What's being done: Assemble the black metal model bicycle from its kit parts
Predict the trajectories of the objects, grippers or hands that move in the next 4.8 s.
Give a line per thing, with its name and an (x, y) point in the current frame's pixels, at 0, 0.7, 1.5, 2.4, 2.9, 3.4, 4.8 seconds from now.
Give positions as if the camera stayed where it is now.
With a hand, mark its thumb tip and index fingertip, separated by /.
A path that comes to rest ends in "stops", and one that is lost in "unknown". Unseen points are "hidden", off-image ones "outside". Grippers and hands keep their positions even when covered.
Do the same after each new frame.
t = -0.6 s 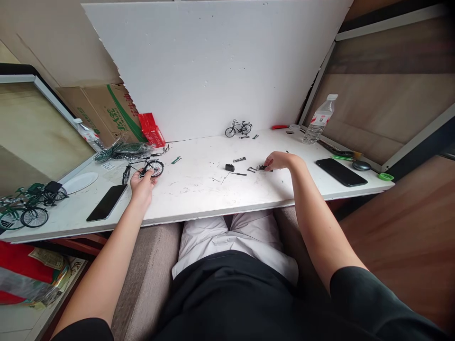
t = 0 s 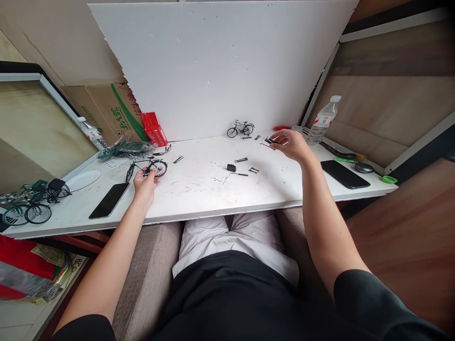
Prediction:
partly assembled black model bicycle: (147, 168) (146, 167) (151, 167) (153, 169) stops
black bicycle rack parts: (271, 141) (263, 151) (262, 169) stops
left hand: (159, 167)/(147, 169) (158, 168)/(147, 167) (164, 169)/(154, 167) (163, 170)/(157, 169) (165, 170)/(157, 169) stops
right hand: (267, 145)/(271, 140) (261, 153)/(265, 151) (261, 162)/(262, 159) (260, 162)/(262, 160) (262, 164)/(264, 162) (270, 157)/(271, 157) (382, 124)/(373, 118)

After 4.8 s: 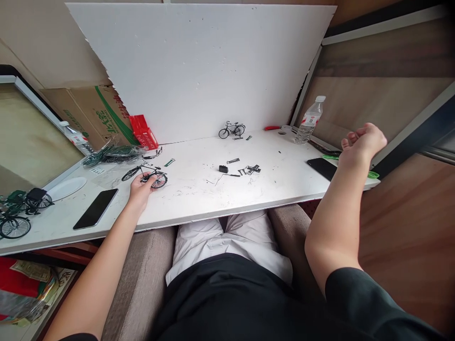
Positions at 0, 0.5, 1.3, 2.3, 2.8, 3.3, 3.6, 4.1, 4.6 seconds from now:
partly assembled black model bicycle: (146, 174) (146, 175) (146, 175) (144, 177) (146, 177) (147, 177) (148, 177) (149, 177) (168, 172)
left hand: (158, 176)/(150, 174) (158, 176)/(150, 174) (158, 176)/(150, 174) (156, 179)/(149, 176) (158, 179)/(151, 175) (160, 179)/(152, 176) (161, 179)/(153, 176) (162, 178)/(154, 175) (177, 174)/(174, 172)
right hand: (363, 123)/(354, 117) (327, 133)/(323, 126) (307, 130)/(315, 122) (286, 134)/(292, 124) (251, 163)/(253, 151) (252, 173)/(251, 168) (252, 174)/(252, 171) (247, 169)/(249, 167) (246, 166)/(251, 166)

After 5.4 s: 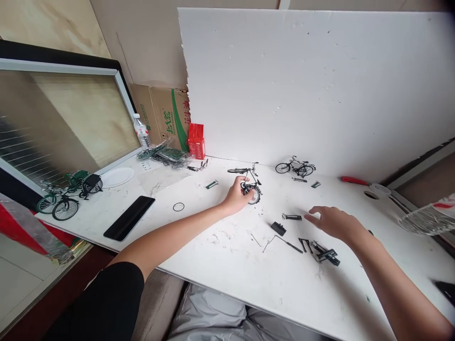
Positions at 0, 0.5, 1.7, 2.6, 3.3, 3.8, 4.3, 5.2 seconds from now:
right hand: (305, 212)/(310, 215) (293, 197)/(299, 202) (294, 199)/(298, 201) (294, 199)/(298, 201) (294, 199)/(298, 201) (295, 199)/(298, 201) (294, 200)/(297, 201) (292, 199)/(294, 204)

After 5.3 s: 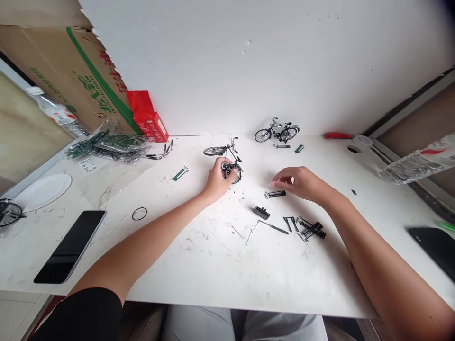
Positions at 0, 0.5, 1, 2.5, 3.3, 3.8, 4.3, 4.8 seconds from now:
partly assembled black model bicycle: (225, 160) (224, 160) (224, 160) (226, 162) (231, 165) stops
small black kickstand: (290, 224) (290, 224) (288, 218) (264, 180) (254, 183) (252, 185) (251, 188) (251, 188)
left hand: (235, 171)/(229, 165) (236, 171)/(229, 164) (238, 168)/(227, 162) (242, 171)/(230, 163) (242, 171)/(234, 167) (243, 172)/(236, 169) stops
right hand: (270, 182)/(275, 184) (287, 228)/(287, 213) (287, 222)/(278, 203) (262, 180)/(260, 180) (259, 185)/(252, 181) (255, 188)/(251, 187) (252, 191)/(248, 190) (252, 191)/(248, 191)

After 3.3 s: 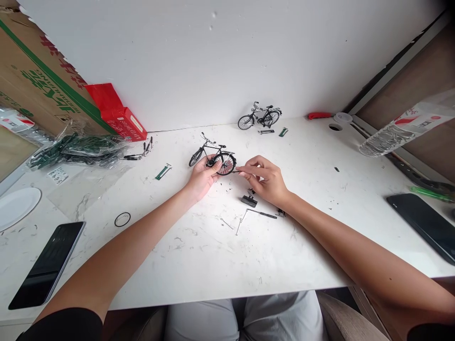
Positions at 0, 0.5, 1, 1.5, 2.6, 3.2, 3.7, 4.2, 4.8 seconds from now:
left hand: (224, 161)/(217, 157) (225, 162)/(219, 159) (226, 164)/(221, 159) (227, 164)/(222, 160) (226, 164)/(221, 161) (227, 164)/(221, 161) (226, 165)/(221, 161) (227, 168)/(221, 161) (231, 170)/(222, 160)
right hand: (243, 173)/(235, 170) (239, 177)/(235, 176) (237, 180)/(232, 180) (237, 180)/(233, 181) (239, 177)/(236, 178) (241, 176)/(238, 177) (240, 176)/(238, 176) (239, 177)/(237, 178) (239, 178)/(237, 180)

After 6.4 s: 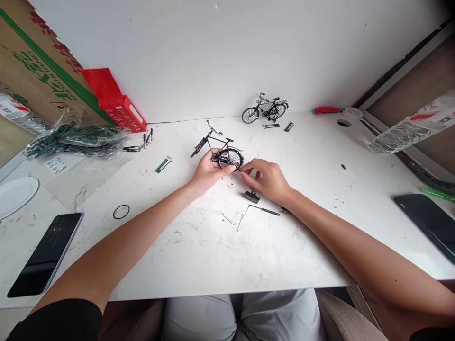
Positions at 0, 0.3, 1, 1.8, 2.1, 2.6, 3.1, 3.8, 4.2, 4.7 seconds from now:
small square black case: (251, 197) (251, 197) (251, 197) hidden hidden (241, 191) (237, 193) stops
right hand: (243, 173)/(241, 174) (243, 173)/(241, 174) (243, 173)/(241, 174) (243, 219)/(241, 224) (240, 215)/(240, 221) (232, 193)/(231, 194) (233, 175)/(234, 167) (240, 166)/(250, 158) stops

